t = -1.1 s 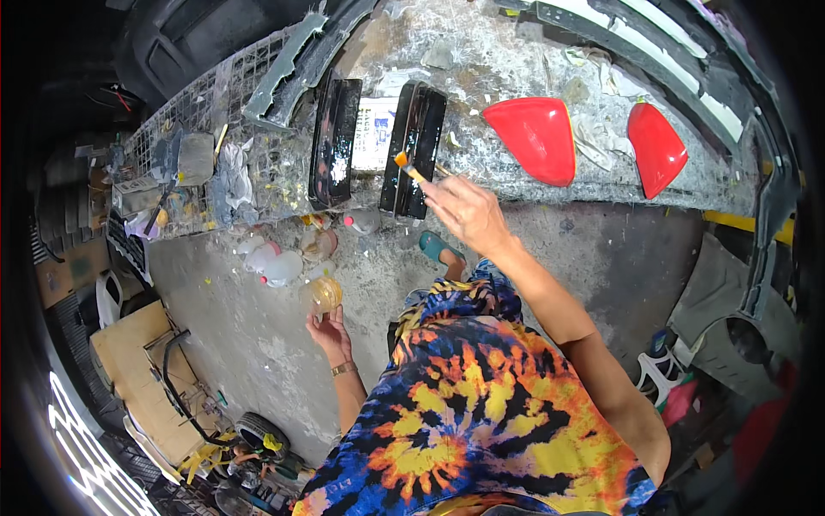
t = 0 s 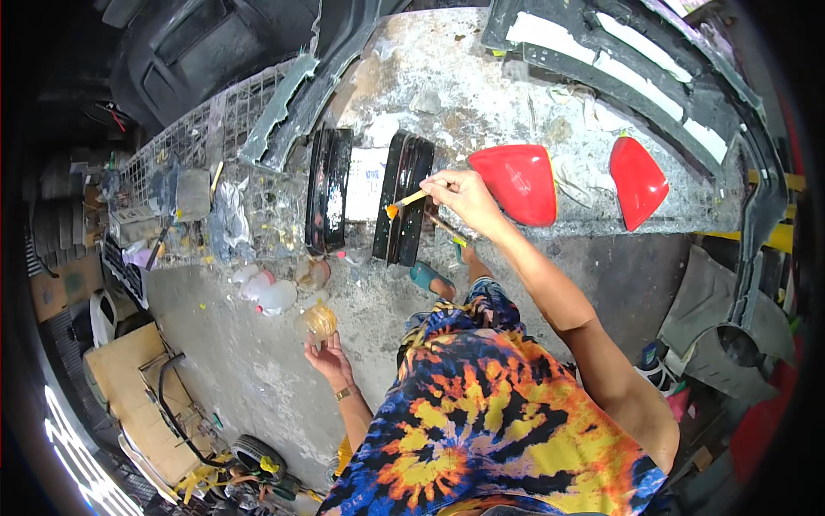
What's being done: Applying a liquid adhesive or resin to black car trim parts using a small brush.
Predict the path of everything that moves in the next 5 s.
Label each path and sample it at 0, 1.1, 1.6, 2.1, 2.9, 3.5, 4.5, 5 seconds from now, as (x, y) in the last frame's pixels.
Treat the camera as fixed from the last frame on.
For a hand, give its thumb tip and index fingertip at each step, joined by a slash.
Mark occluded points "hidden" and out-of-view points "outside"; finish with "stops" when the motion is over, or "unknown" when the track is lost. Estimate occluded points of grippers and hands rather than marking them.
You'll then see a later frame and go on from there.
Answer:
small paintbrush with orange bristles: (411, 199) (437, 127) (333, 139) (323, 168) (312, 120) (297, 210) (337, 301) (333, 317)
clear plastic cup of amber resin: (320, 321) (309, 342) (314, 340) (294, 335) (306, 321) (296, 316) (283, 320) (283, 328)
left hand: (305, 344)/(311, 328) (295, 369)/(302, 355) (299, 365)/(306, 349) (279, 357)/(286, 341) (291, 344)/(296, 327) (288, 341)/(287, 325) (273, 341)/(275, 325) (275, 349)/(276, 331)
right hand: (429, 188)/(425, 189) (468, 118)/(461, 116) (347, 146)/(347, 137) (336, 190)/(334, 175) (314, 124)/(315, 117) (308, 221)/(305, 212) (346, 306)/(345, 295) (342, 321)/(340, 311)

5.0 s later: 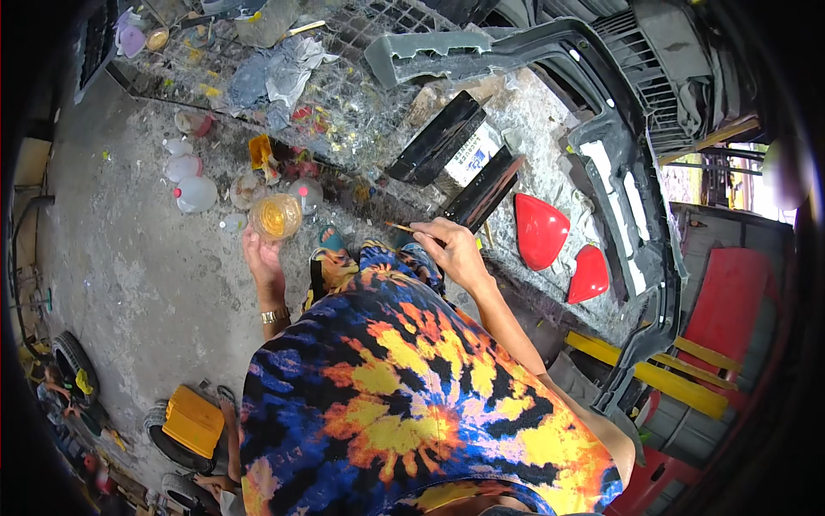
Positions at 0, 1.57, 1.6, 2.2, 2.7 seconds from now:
small paintbrush with orange bristles: (407, 230) (427, 278) (428, 282) (430, 326) (298, 256)
clear plastic cup of amber resin: (275, 217) (246, 243) (241, 249) (182, 318) (131, 310)
left hand: (253, 234)/(255, 216) (226, 258)/(229, 253) (222, 265)/(225, 260) (173, 337)/(177, 328) (123, 328)/(128, 318)
right hand: (422, 237)/(418, 228) (436, 281)/(436, 275) (436, 285)/(437, 280) (437, 322)/(435, 319) (306, 262)/(310, 257)

